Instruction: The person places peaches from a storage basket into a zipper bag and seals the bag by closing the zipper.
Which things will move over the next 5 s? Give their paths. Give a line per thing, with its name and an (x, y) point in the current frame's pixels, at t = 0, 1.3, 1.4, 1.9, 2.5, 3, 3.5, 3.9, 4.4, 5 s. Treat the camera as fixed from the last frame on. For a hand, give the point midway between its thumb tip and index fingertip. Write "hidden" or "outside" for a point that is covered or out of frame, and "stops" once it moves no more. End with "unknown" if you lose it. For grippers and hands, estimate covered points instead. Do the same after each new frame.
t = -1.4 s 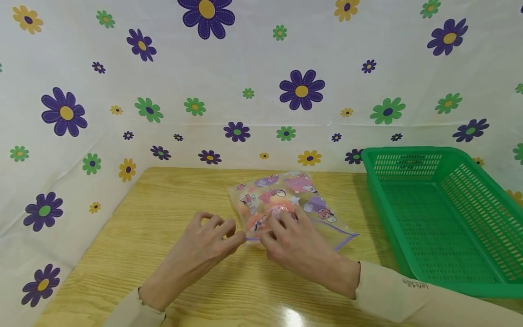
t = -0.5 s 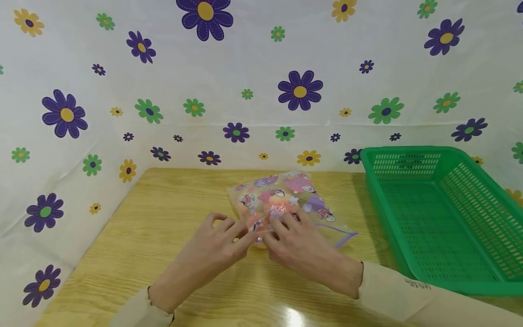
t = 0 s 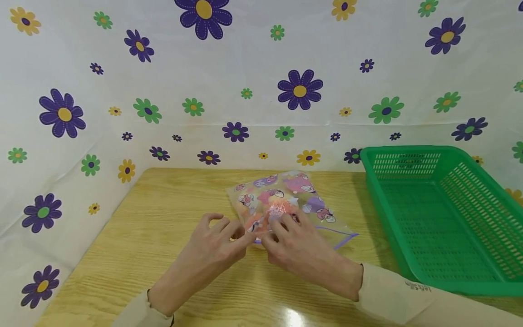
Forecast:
left hand: (243, 233) (237, 237) (237, 237) (234, 234) (230, 234) (228, 236) (224, 236) stops
right hand: (265, 239) (274, 241) (274, 241) (276, 240) (277, 241) (274, 239) (282, 243) (284, 244) (287, 245) (292, 246)

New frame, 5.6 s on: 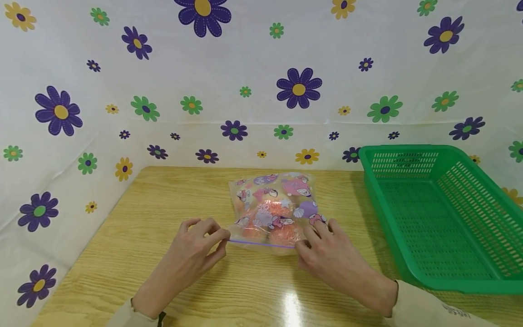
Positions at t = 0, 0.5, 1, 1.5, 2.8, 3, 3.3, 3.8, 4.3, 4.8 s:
left hand: (220, 237) (223, 235) (242, 239) (241, 238) (237, 240) stops
right hand: (294, 245) (296, 243) (296, 244) (295, 246) (301, 247) (302, 248) (304, 248) (306, 247) (307, 246) (312, 246)

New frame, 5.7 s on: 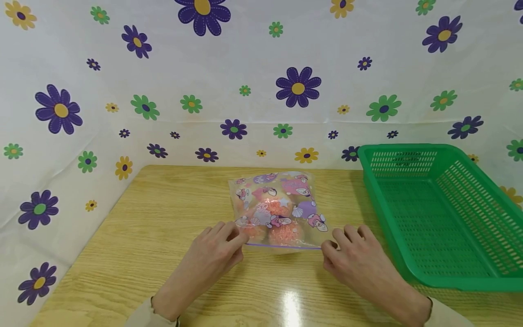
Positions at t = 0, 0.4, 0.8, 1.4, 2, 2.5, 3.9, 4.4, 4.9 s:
clear patterned zipper bag of peaches: (276, 210) (276, 209) (276, 209) (276, 209) (276, 209) (277, 209) (274, 209) (271, 207) (268, 199)
left hand: (234, 239) (234, 239) (234, 239) (233, 238) (233, 239) (232, 237) (212, 230) (197, 193) (200, 155)
right hand: (318, 246) (321, 246) (319, 245) (318, 248) (320, 246) (322, 247) (329, 233) (329, 188) (312, 148)

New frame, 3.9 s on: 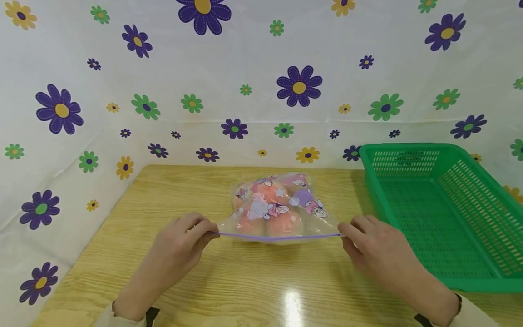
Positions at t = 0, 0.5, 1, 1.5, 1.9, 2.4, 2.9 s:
clear patterned zipper bag of peaches: (275, 209) (272, 207) (269, 199) (269, 194) (270, 197) (276, 201) hidden
left hand: (213, 230) (197, 193) (201, 154) (218, 158) (234, 177) (263, 193) unknown
right hand: (330, 233) (331, 188) (314, 147) (297, 171) (287, 198) (303, 191) unknown

